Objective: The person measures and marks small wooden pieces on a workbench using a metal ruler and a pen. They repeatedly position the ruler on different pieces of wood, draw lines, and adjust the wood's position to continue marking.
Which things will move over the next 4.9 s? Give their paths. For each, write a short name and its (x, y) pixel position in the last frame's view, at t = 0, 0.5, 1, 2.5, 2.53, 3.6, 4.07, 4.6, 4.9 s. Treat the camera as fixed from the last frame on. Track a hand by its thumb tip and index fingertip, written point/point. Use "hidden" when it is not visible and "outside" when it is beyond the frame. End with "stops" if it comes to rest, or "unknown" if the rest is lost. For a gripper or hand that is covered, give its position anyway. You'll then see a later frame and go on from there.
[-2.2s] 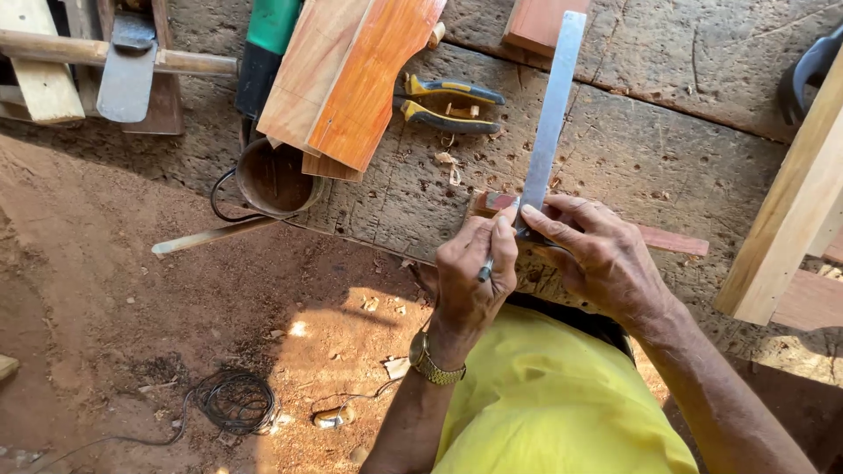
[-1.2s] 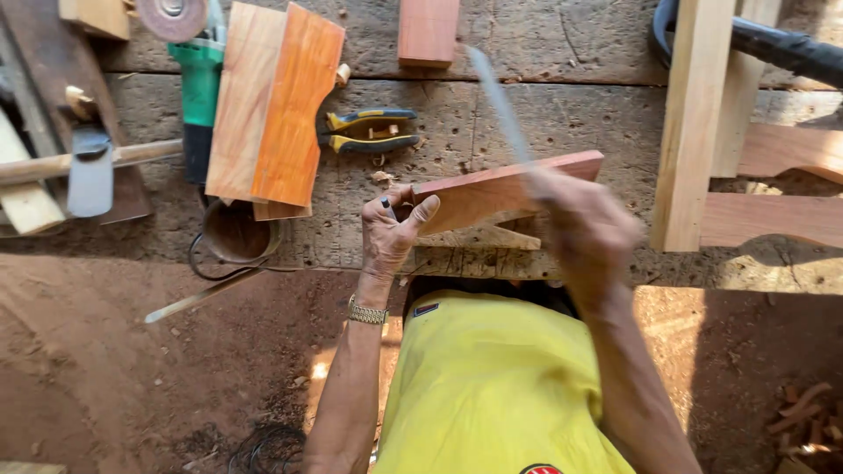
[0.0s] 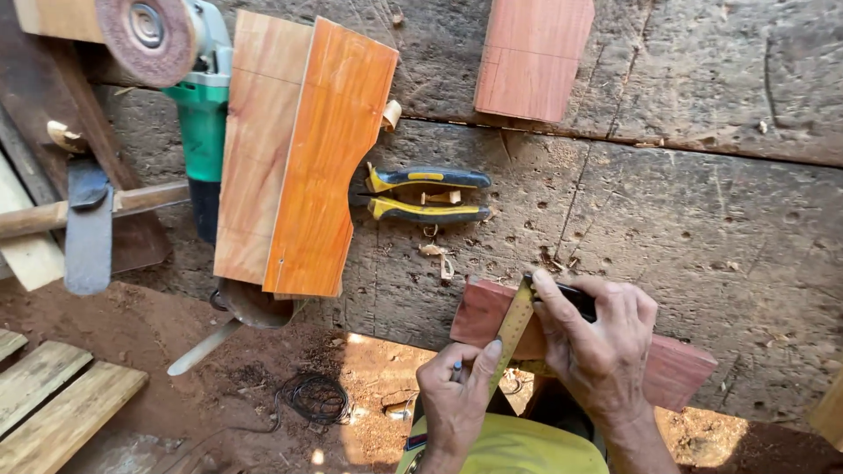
metal try square with black handle: (514, 327) (510, 318) (507, 320) (508, 343) (511, 340) outside (668, 444) (614, 390) (612, 377)
silver pen: (457, 371) (451, 364) (450, 362) (441, 386) (423, 388) outside (640, 455) (631, 411) (649, 426)
reddish wooden piece with curved notch: (582, 342) (586, 330) (586, 330) (597, 343) (599, 344) (593, 375) (589, 383) (538, 340) (561, 338)
left hand: (496, 349)/(488, 371) (492, 345)/(479, 370) (490, 343)/(480, 366) (453, 384)/(465, 362) (434, 384)/(448, 365) outside (608, 396)/(616, 370) (615, 337)/(631, 303) (602, 321)/(637, 295)
right hand: (538, 304)/(538, 272) (532, 298)/(533, 274) (523, 304)/(533, 270) (539, 304)/(550, 268) (556, 299)/(564, 274) outside/(670, 452) outside/(697, 472) (600, 389)/(629, 370) (611, 389)/(675, 380)

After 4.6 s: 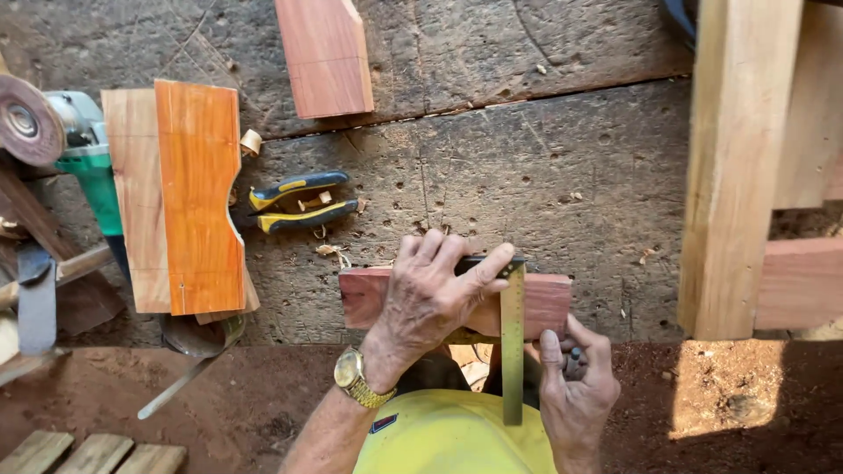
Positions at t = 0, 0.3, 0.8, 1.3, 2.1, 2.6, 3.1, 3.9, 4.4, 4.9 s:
metal try square with black handle: (512, 329) (511, 318) (507, 314) (503, 314) (501, 324) (509, 372) (615, 274) (692, 244) (694, 249) (673, 258)
silver pen: (574, 358) (587, 368) (570, 344) (548, 350) (549, 361) (662, 431) hidden hidden hidden hidden
reddish wooden piece with curved notch: (456, 303) (457, 292) (452, 286) (448, 284) (449, 290) (453, 339) (448, 321) (237, 7) stops
orange wooden piece with curved notch: (200, 198) (200, 198) (200, 198) (200, 198) (200, 198) (200, 198) (200, 198) (200, 234) (288, 319) (471, 284)
left hand: (507, 280)/(510, 245) (500, 270)/(517, 237) (495, 275)/(518, 241) (493, 271)/(512, 240) (513, 297)/(513, 249) (521, 323)/(519, 277) (471, 355)/(442, 268) (200, 169)/(155, 149) (297, 379)/(240, 342) (452, 287)/(457, 285)
right hand: (541, 342)/(568, 319) (548, 339)/(605, 317) (565, 364)/(564, 314) (539, 329)/(547, 324) (539, 333)/(543, 335) (690, 417)/(621, 391) (564, 333)/(611, 314) (649, 289)/(692, 289) (647, 298)/(701, 281) (637, 291)/(684, 284)

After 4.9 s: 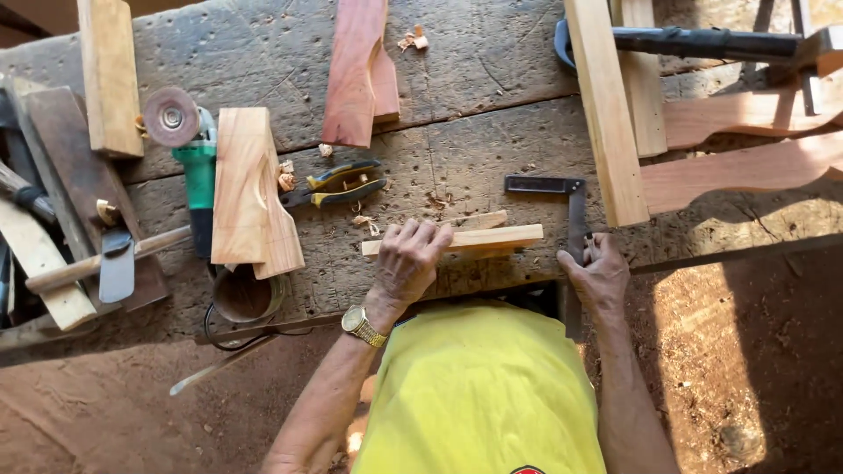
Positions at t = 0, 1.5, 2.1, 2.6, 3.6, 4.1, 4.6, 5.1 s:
metal try square with black handle: (576, 230) (589, 233) (547, 230) (462, 363) (419, 226) (424, 222) stops
silver pen: hidden (615, 275) (595, 262) (579, 319) (513, 191) (530, 194) stops
orange wooden piece with curved notch: (454, 241) (449, 228) (439, 252) (425, 270) (436, 243) (436, 237) stops
left hand: (442, 243)/(447, 231) (436, 236)/(433, 233) (480, 246)/(471, 237) (426, 348)/(418, 356) (444, 231)/(424, 221) (443, 227)/(422, 218) stops
right hand: (560, 256)/(587, 249) (583, 257)/(589, 242) (558, 261)/(555, 242) (569, 373)/(533, 347) (502, 208)/(509, 188) stops

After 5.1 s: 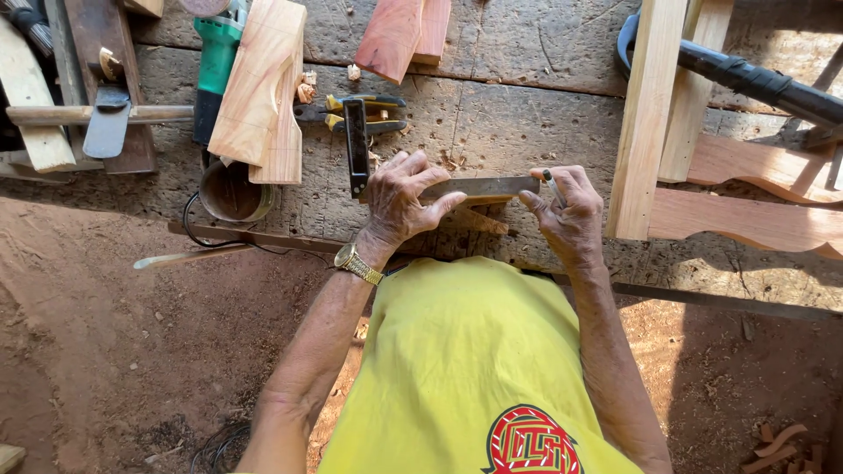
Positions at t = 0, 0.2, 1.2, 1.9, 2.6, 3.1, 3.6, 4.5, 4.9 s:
metal try square with black handle: (445, 188) (443, 188) (444, 190) (443, 191) (442, 192) (443, 191) (463, 92) (505, 133) (503, 133)
silver pen: (552, 186) (553, 187) (562, 232) (553, 227) (551, 227) (552, 226) (565, 258) (540, 217) (538, 218)
left hand: (464, 195)/(445, 183) (464, 194)/(445, 183) (466, 198)/(446, 184) (463, 198)/(444, 186) (463, 197)/(444, 186) (463, 198)/(444, 186) (468, 112)/(458, 125) (477, 213)/(511, 194) (475, 210)/(510, 194)
right hand: (521, 190)/(533, 170) (521, 189)/(532, 170) (538, 205)/(537, 203) (522, 205)/(534, 210) (519, 205)/(532, 210) (520, 204)/(532, 209) (533, 227)/(522, 217) (507, 205)/(503, 210) (506, 207)/(501, 211)

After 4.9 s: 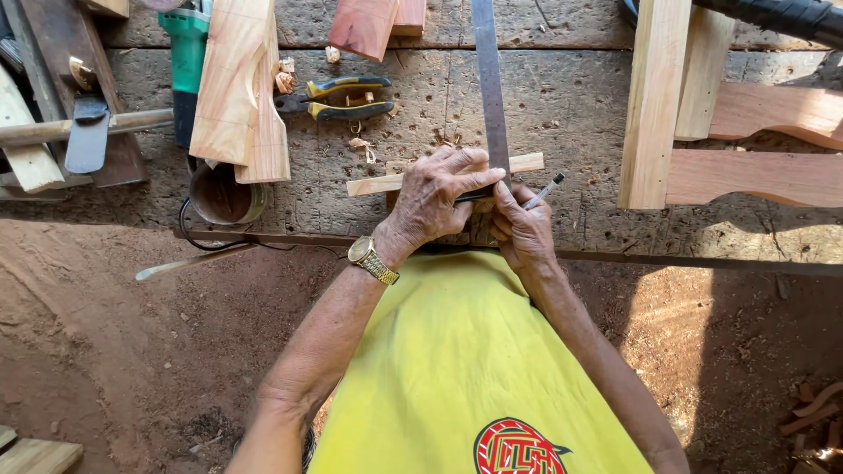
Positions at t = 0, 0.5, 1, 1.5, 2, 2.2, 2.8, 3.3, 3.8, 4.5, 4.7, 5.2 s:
metal try square with black handle: (493, 105) (489, 106) (490, 104) (489, 110) (493, 104) (495, 105) (623, 166) (560, 219) (474, 213) (481, 220) stops
silver pen: (540, 195) (541, 205) (541, 217) (541, 209) (557, 217) (545, 201) (739, 283) (635, 343) (506, 268) (529, 262) stops
orange wooden piece with curved notch: (445, 175) (441, 176) (442, 182) (442, 183) (449, 182) (450, 182) (441, 194) (416, 185) (415, 168) (423, 161) stops
left hand: (469, 193)/(505, 173) (468, 198)/(499, 173) (465, 199)/(500, 182) (464, 198)/(502, 181) (483, 199)/(505, 177) (485, 199)/(504, 175) (444, 197)/(448, 170) (504, 284)/(510, 255) (446, 166)/(436, 139) (464, 169)/(462, 144) stops
right hand: (504, 186)/(500, 191) (543, 189)/(533, 192) (532, 188)/(522, 180) (524, 177)/(514, 172) (538, 196)/(522, 211) (507, 198)/(502, 197) (691, 240)/(712, 230) (577, 301)/(576, 289) (496, 259)/(499, 264) (496, 256)/(496, 258) stops

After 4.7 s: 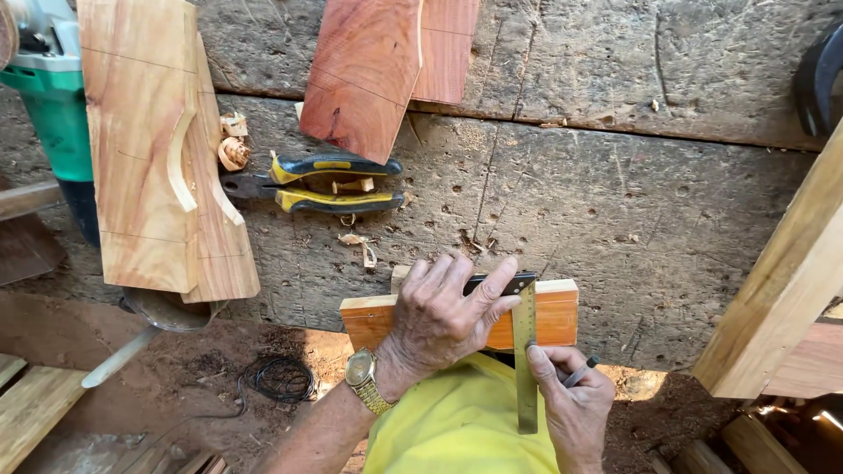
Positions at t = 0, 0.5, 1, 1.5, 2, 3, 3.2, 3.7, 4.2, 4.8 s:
metal try square with black handle: (524, 340) (523, 338) (521, 344) (521, 348) (525, 361) outside outside outside outside outside
silver pen: (577, 374) (574, 371) (581, 377) (563, 368) (573, 373) outside (470, 326) (503, 297) (516, 288) (510, 291)
orange wooden piece with curved notch: (458, 319) (454, 319) (453, 323) (453, 325) (455, 337) outside (464, 364) (525, 328) stops
left hand: (514, 295)/(513, 255) (516, 298)/(509, 256) (522, 306)/(504, 261) (519, 307)/(505, 263) (523, 317)/(507, 271) outside outside outside outside outside
right hand: (534, 357)/(533, 356) (530, 356)/(532, 354) (582, 357)/(573, 327) (544, 342)/(546, 325) (559, 342)/(558, 329) outside (469, 365)/(468, 298) (516, 301)/(512, 286) (532, 293)/(532, 284) (526, 297)/(520, 286)

